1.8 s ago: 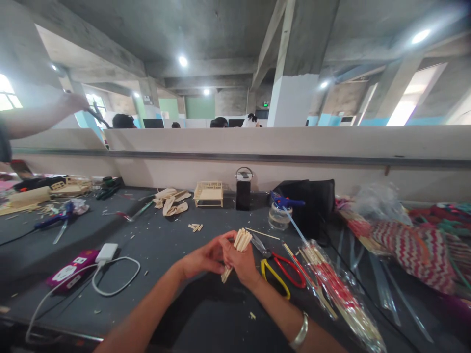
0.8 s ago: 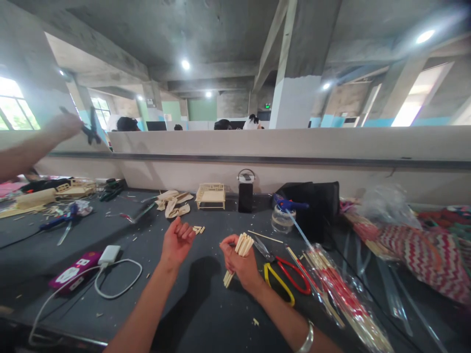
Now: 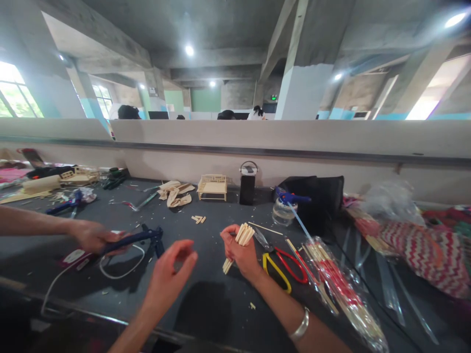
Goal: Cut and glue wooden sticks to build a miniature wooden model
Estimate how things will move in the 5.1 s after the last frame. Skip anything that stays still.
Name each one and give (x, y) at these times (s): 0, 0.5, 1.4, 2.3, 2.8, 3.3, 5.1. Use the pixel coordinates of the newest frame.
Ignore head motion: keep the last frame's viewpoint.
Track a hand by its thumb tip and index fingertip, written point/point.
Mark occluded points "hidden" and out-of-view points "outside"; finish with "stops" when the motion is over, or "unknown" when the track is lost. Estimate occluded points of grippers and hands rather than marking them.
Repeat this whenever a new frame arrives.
blue hand cutter: (144, 238) (152, 245) (194, 227) (266, 208) (249, 213) (240, 219) (249, 212)
large bundle of wooden sticks: (238, 246) (239, 244) (227, 257) (232, 249) stops
small bunch of wooden sticks: hidden hidden hidden hidden hidden (217, 249) (218, 222)
left hand: (197, 254)/(194, 245) (139, 250)/(142, 244) (189, 245)/(174, 214) (222, 223)/(219, 236) (222, 251)/(220, 259) (219, 251)/(217, 259) (224, 220)/(224, 225)
right hand: (223, 233)/(225, 238) (224, 224)/(228, 229) (218, 237)/(219, 225) (248, 223)/(251, 217) (243, 234)/(246, 232) (240, 238)/(240, 234) (231, 233)/(237, 233)

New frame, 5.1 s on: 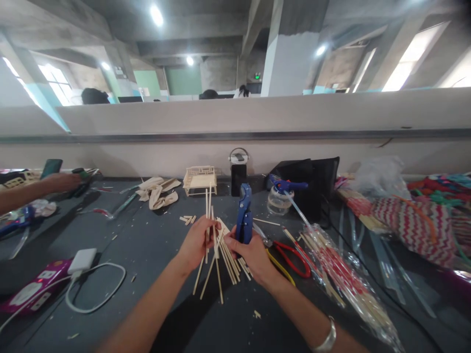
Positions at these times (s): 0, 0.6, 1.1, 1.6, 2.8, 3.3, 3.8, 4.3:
blue hand cutter: (244, 214) (243, 216) (229, 225) (229, 227) (226, 228) (231, 223) (226, 232) (228, 231)
small bunch of wooden sticks: (208, 226) (215, 226) (201, 227) (206, 226) (205, 222) (201, 218) (200, 229) (197, 231)
left hand: (215, 222)/(216, 228) (220, 222)/(225, 221) (206, 215)/(208, 216) (212, 218)/(215, 222) (214, 221)/(213, 228) (207, 222)/(205, 235) (210, 231)/(202, 245) (206, 235)/(198, 252)
right hand: (225, 238)/(231, 236) (223, 238)/(231, 235) (212, 259)/(225, 243) (214, 258)/(227, 243) (212, 262)/(223, 241) (230, 239)/(222, 233) (228, 258)/(215, 240) (230, 264)/(216, 240)

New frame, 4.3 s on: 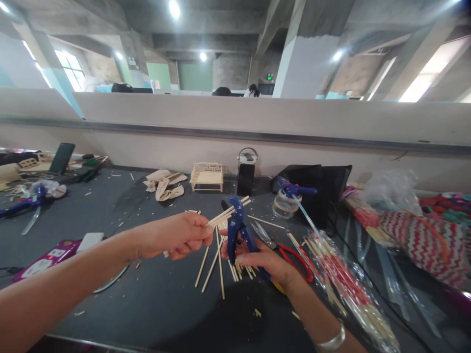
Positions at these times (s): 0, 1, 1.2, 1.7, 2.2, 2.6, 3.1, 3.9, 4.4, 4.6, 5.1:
blue hand cutter: (237, 227) (225, 249) (220, 255) (226, 285) (227, 278) (228, 277) (225, 255) (225, 239) stops
small bunch of wooden sticks: (209, 225) (202, 247) (197, 255) (197, 286) (196, 280) (197, 279) (197, 260) (194, 237) (194, 237) (195, 237) (198, 232)
left hand: (218, 230)/(209, 244) (193, 252)/(191, 261) (187, 252)/(188, 262) (188, 271)/(189, 278) (188, 269)/(187, 279) (188, 267)/(185, 283) (188, 265)/(191, 271) (205, 241)/(191, 257) (210, 242)/(194, 256) (210, 244)/(194, 256) (191, 243)/(190, 254)
right hand: (239, 260)/(224, 235) (241, 261)/(228, 231) (243, 260)/(228, 233) (242, 256)/(233, 242) (242, 254)/(235, 239) (242, 254)/(235, 245) (245, 253)/(235, 241) (222, 262)/(218, 258) (225, 263)/(218, 261) (224, 264)/(218, 261) (221, 260)/(219, 253)

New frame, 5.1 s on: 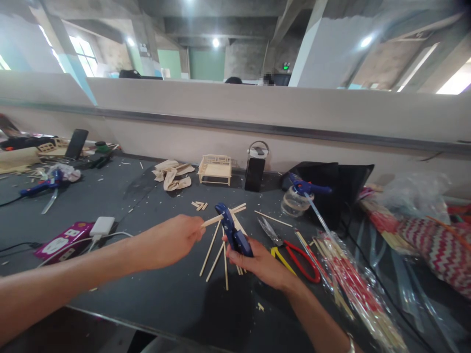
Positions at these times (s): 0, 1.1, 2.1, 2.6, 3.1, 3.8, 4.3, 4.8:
blue hand cutter: (233, 230) (236, 225) (235, 224) (234, 224) (235, 223) (242, 218) (261, 210) (262, 210)
small bunch of wooden sticks: (205, 224) (213, 221) (219, 219) (219, 218) (222, 217) (230, 214) (215, 217) (187, 218)
left hand: (199, 234)/(196, 244) (223, 225)/(209, 238) (224, 224)/(211, 236) (224, 223)/(212, 234) (227, 216)/(213, 232) (234, 216)/(221, 228) (222, 213)/(213, 226) (189, 218)/(189, 224)
right hand: (227, 253)/(225, 245) (233, 241)/(235, 243) (233, 240)/(235, 242) (233, 240)/(235, 244) (232, 238)/(236, 243) (239, 229)/(242, 238) (253, 221)/(252, 227) (254, 222)/(255, 227)

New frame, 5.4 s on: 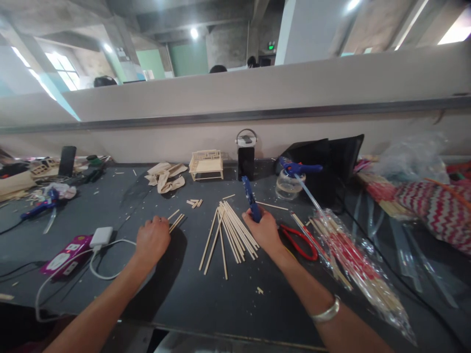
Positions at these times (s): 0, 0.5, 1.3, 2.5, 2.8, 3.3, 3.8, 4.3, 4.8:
blue hand cutter: (251, 200) (251, 199) (249, 201) (246, 203) (254, 200) (263, 196) (257, 196) (265, 198) (253, 202)
small bunch of wooden sticks: (214, 242) (216, 244) (191, 207) (202, 206) (220, 211) (239, 226) (232, 237) (206, 220) (202, 224)
left hand: (163, 227)/(166, 229) (220, 240)/(212, 240) (199, 210)/(201, 205) (213, 214)/(212, 216) (219, 223)/(221, 225) (241, 234)/(243, 237) (238, 239)/(240, 246) (213, 229)/(216, 235) (212, 234)/(215, 241)
right hand: (246, 213)/(247, 216) (246, 213)/(246, 216) (244, 215)/(245, 216) (240, 216)/(242, 218) (233, 218)/(236, 211) (243, 209)/(246, 212) (239, 216)/(240, 214) (242, 213)/(241, 208) (236, 218)/(236, 214)

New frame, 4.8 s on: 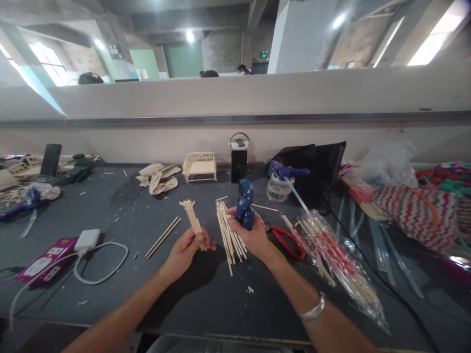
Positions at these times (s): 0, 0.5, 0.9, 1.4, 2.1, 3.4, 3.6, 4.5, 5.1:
blue hand cutter: (245, 204) (228, 215) (220, 222) (217, 224) (218, 224) (229, 215) (230, 213) (227, 217) (251, 205)
small bunch of wooden sticks: (196, 226) (192, 214) (186, 229) (196, 230) (193, 230) (203, 208) (205, 204) (205, 213) (198, 211)
left hand: (205, 236)/(208, 243) (198, 225)/(193, 235) (188, 239)/(181, 250) (197, 239)/(187, 250) (196, 239)/(184, 248) unknown
right hand: (229, 220)/(229, 215) (225, 229)/(223, 215) (221, 237)/(218, 217) (219, 240)/(216, 217) (221, 241)/(215, 220) (223, 234)/(220, 222) (225, 232)/(224, 218) (230, 232)/(224, 211) (232, 217)/(235, 206)

